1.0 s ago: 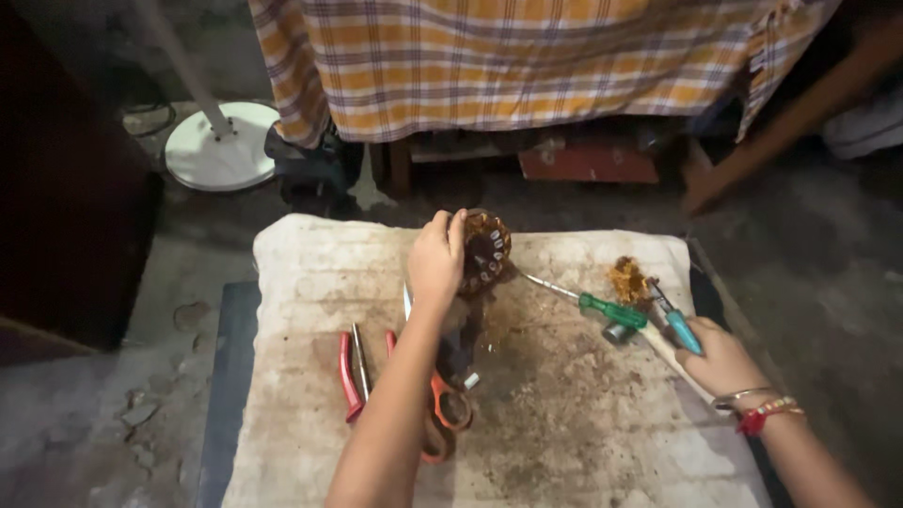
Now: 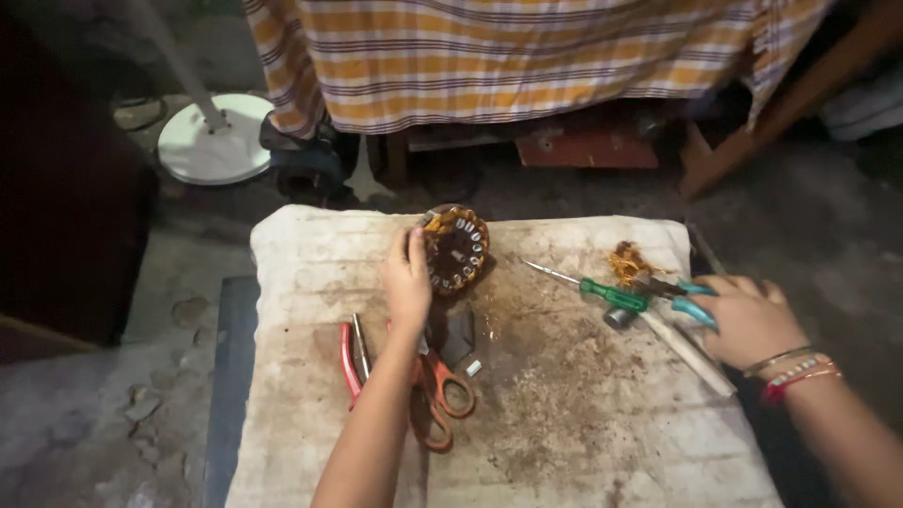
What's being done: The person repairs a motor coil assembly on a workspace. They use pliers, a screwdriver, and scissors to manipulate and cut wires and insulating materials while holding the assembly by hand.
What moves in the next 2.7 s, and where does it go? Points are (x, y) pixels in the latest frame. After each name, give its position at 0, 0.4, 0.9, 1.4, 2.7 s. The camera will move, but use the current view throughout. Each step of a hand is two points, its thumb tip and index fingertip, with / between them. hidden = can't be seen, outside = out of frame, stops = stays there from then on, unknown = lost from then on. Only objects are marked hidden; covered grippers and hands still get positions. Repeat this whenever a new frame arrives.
teal-handled pliers: (683, 296) (591, 293) (475, 275) (468, 268) (670, 289)
left hand: (415, 231)/(419, 229) (422, 234)/(424, 234) (427, 235)/(430, 234) (432, 232)/(429, 236) (429, 233)/(437, 241)
right hand: (699, 330)/(687, 298) (602, 334)/(583, 283) (486, 327)/(487, 270) (476, 318)/(479, 274) (681, 331)/(683, 296)

